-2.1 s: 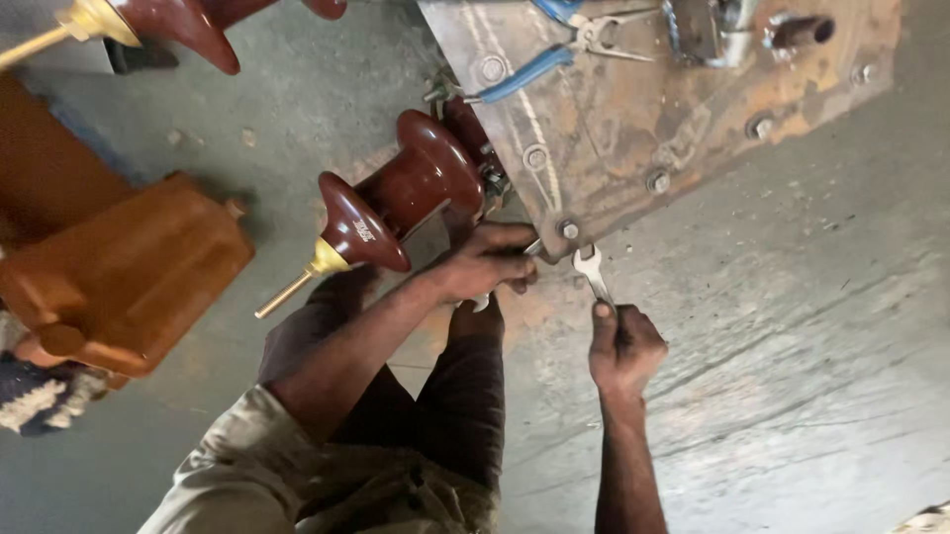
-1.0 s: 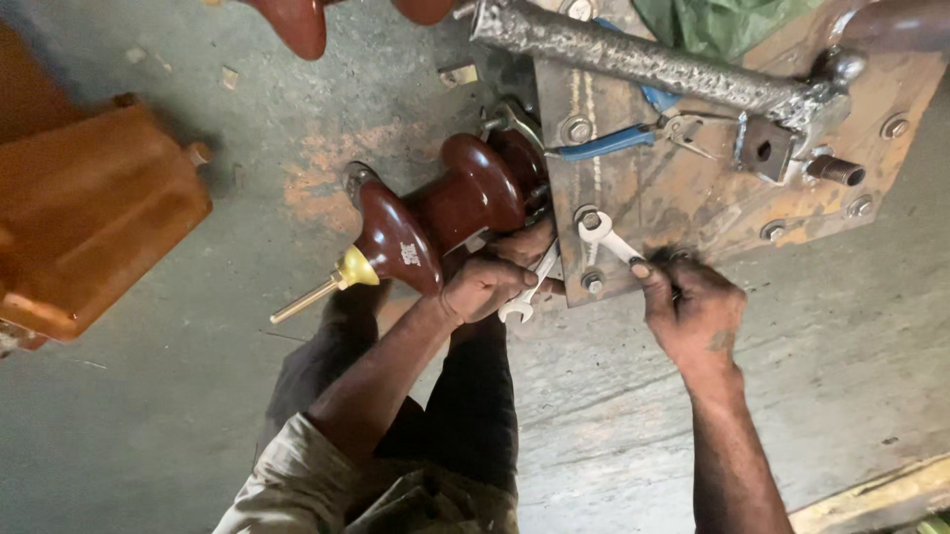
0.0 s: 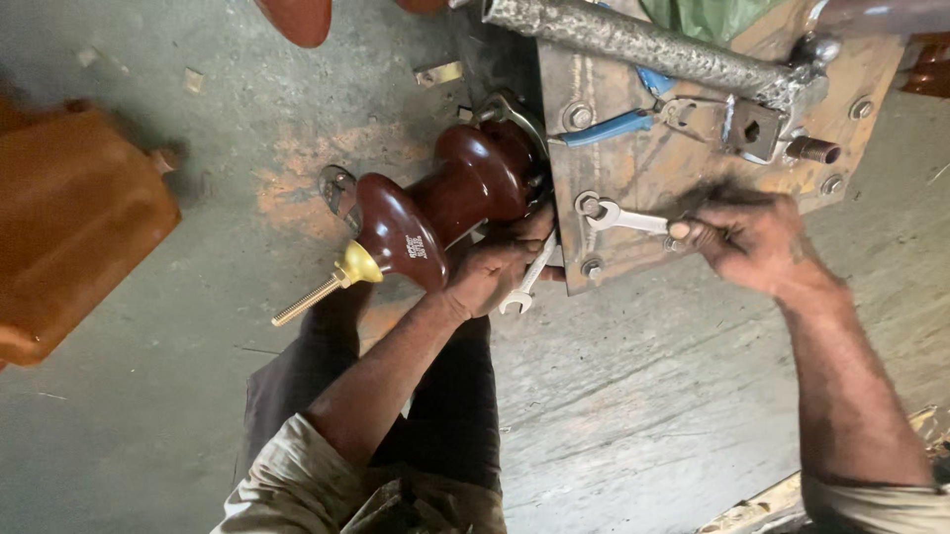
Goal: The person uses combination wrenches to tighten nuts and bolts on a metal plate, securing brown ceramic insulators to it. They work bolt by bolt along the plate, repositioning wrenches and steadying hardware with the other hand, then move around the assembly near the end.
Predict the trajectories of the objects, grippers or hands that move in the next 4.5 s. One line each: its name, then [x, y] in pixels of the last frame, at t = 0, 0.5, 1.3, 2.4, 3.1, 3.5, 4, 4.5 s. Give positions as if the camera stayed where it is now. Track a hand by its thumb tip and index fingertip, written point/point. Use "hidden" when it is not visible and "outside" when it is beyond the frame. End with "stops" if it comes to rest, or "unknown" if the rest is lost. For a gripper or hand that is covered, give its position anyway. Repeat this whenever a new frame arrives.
silver open-ended wrench: [653, 225] [645, 230] [577, 262] [633, 208] [590, 233] [560, 215] [599, 232] [598, 222]
silver open-ended wrench: [537, 267] [538, 265] [550, 266] hidden [516, 256] [540, 216] [511, 255] [520, 242]
left hand: [530, 250]/[563, 201] [526, 252]/[565, 211] [538, 248]/[577, 217] [552, 196]/[545, 174] [518, 170]/[517, 196] [563, 134]/[595, 149] [533, 176]/[547, 180] [576, 177]/[569, 148]
right hand: [690, 235]/[693, 224] [665, 240]/[670, 225] [588, 278]/[568, 261] [661, 202]/[657, 191] [598, 247]/[610, 244] [536, 233]/[543, 239] [604, 255]/[620, 246] [590, 234]/[606, 235]

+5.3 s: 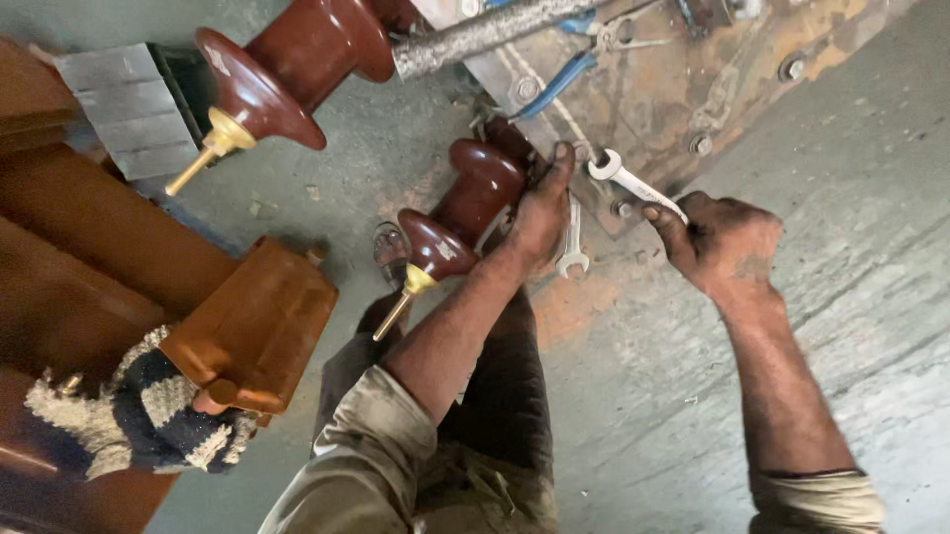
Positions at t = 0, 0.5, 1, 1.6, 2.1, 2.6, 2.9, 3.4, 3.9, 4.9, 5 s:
silver open-ended wrench: [647, 193] [631, 180] [596, 173] [637, 194] [626, 179] [593, 166] [612, 232] [623, 189] [596, 168] [634, 170] [637, 156]
silver open-ended wrench: [574, 228] [571, 231] [580, 164] [571, 233] [569, 229] [580, 164] [571, 229] [569, 235] [583, 199] [570, 230] [572, 218]
left hand: [563, 145]/[582, 140] [572, 151]/[572, 138] [599, 96]/[626, 106] [557, 152]/[583, 149] [574, 155]/[569, 134] [593, 107]/[613, 94] [555, 132]/[579, 123] [577, 165]/[574, 148] [603, 106]/[616, 83] [580, 148]/[565, 124] [585, 132]/[573, 103]
right hand: [645, 211]/[672, 220] [628, 199]/[658, 200] [604, 187]/[625, 188] [643, 213]/[674, 216] [625, 195]/[656, 194] [598, 190]/[614, 188] [614, 239]/[639, 266] [628, 200]/[661, 200] [618, 169]/[644, 184] [630, 187]/[665, 185] [633, 166]/[671, 168]

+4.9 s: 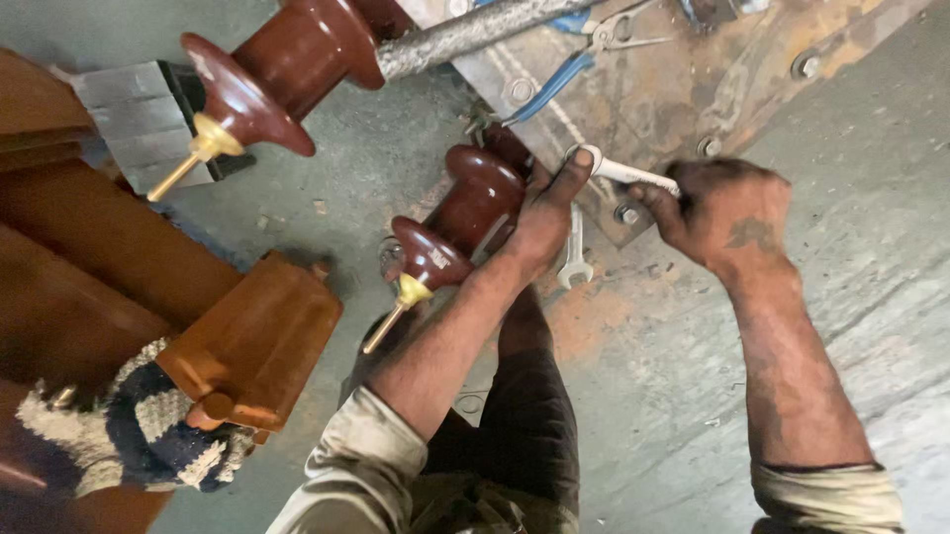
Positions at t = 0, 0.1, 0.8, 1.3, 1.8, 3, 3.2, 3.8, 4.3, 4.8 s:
silver open-ended wrench: [641, 178] [644, 163] [636, 214] [445, 39] [657, 209] [600, 192] [596, 167] [607, 174] [568, 98] [451, 120]
silver open-ended wrench: [574, 240] [577, 229] [574, 238] [554, 280] [373, 282] [478, 200] [478, 197] [479, 201] [459, 166] [479, 151]
metal-handled ball-peen hammer: [497, 24] [497, 24] [497, 24] [497, 24] [691, 70] [680, 53] stops
left hand: [584, 155]/[569, 132] [589, 138]/[577, 111] [596, 191]/[593, 140] [558, 248]/[559, 244] [407, 258]/[424, 225] [514, 162]/[533, 164] [516, 153]/[533, 154] [520, 155]/[538, 163] [485, 117]/[501, 114] [496, 110]/[510, 108]
right hand: [637, 195]/[674, 194] [640, 173]/[680, 176] [628, 226]/[665, 245] [488, 61]/outside [665, 207]/[667, 183] [616, 195]/[637, 214] [618, 167]/[643, 182] [597, 184]/[627, 162] [582, 107]/[607, 116] [454, 118]/[423, 145]

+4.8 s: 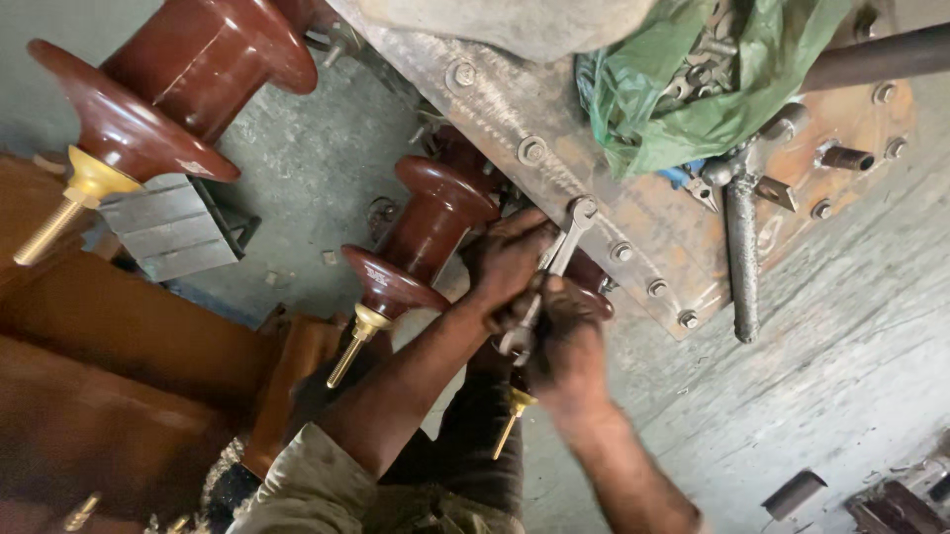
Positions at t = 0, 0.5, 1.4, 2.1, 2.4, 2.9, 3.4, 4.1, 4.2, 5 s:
silver open-ended wrench: [555, 270] [615, 274] [510, 335] [597, 221] [557, 253] [595, 264] [565, 261] [501, 285] [530, 291] [562, 256]
silver open-ended wrench: [546, 260] [526, 265] [517, 253] [513, 256] [537, 255] [515, 269] [493, 264] [478, 273] [475, 267] [485, 264]
left hand: [561, 226]/[570, 221] [537, 220]/[551, 214] [515, 185]/[528, 176] [533, 165]/[562, 185] [557, 172]/[580, 204] [540, 197]/[555, 212] [540, 182]/[556, 202] [536, 182]/[546, 209] [528, 170]/[536, 216] [553, 166]/[549, 233]
right hand: [559, 270]/[529, 289] [626, 296]/[618, 287] [523, 348]/[500, 356] [612, 241]/[619, 244] [550, 280]/[537, 288] [611, 278]/[620, 273] [559, 278]/[573, 273] [512, 302]/[493, 323] [530, 305]/[521, 333] [558, 260]/[547, 276]

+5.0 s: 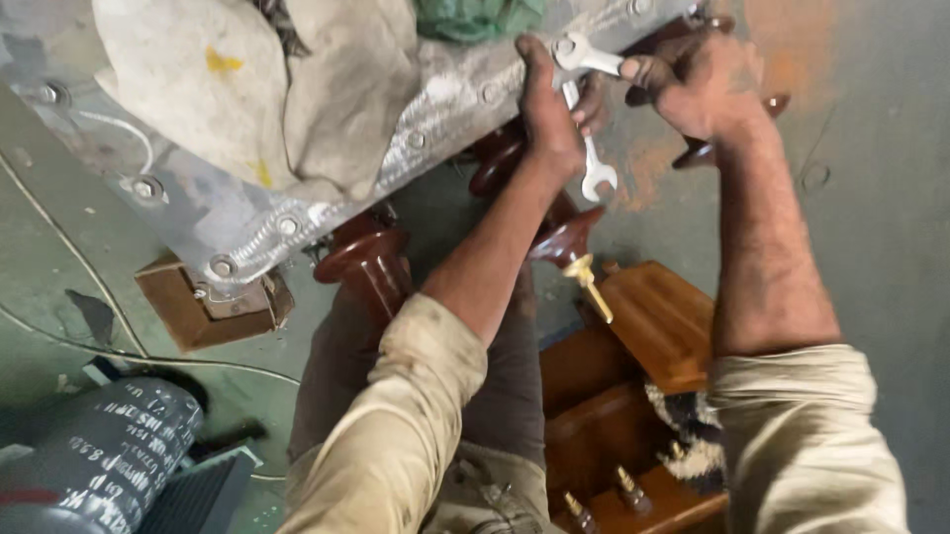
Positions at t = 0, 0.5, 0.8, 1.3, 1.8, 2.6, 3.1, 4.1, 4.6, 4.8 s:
silver open-ended wrench: [612, 64] [613, 137] [589, 105] [592, 67] [619, 133] [586, 49] [589, 120] [586, 96] [587, 108] [588, 113]
silver open-ended wrench: [586, 145] [578, 178] [568, 178] [582, 144] [573, 172] [565, 141] [571, 176] [556, 169] [563, 137] [559, 149]
left hand: [521, 42]/[588, 63] [510, 88]/[557, 99] [536, 99]/[564, 116] [578, 48]/[583, 62] [512, 76]/[561, 95] [554, 34]/[562, 47] [536, 54]/[562, 84] [586, 161]/[565, 143] [599, 112]/[576, 97] unknown
right hand: [610, 73]/[628, 85] [618, 142]/[639, 151] [616, 114]/[628, 101] [607, 87]/[622, 91] [625, 139]/[653, 151] [600, 74]/[622, 66] [603, 131]/[625, 150] [606, 99]/[615, 85] [587, 126]/[620, 112] unknown

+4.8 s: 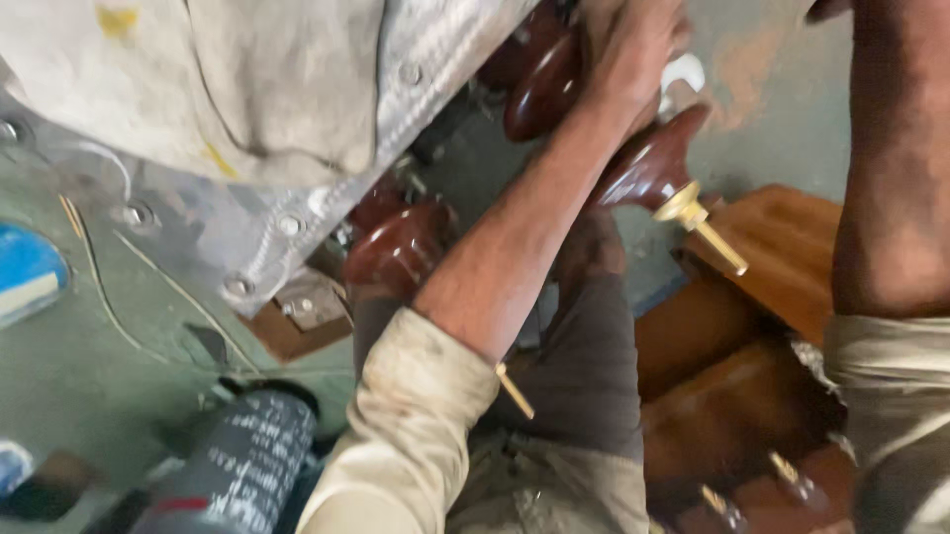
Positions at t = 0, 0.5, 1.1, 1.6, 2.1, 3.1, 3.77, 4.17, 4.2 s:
silver open-ended wrench: outside outside outside [645, 59] [535, 120] outside [468, 127] [541, 216] [545, 217]
silver open-ended wrench: [620, 43] [613, 90] [479, 217] [505, 164] [515, 166] stops

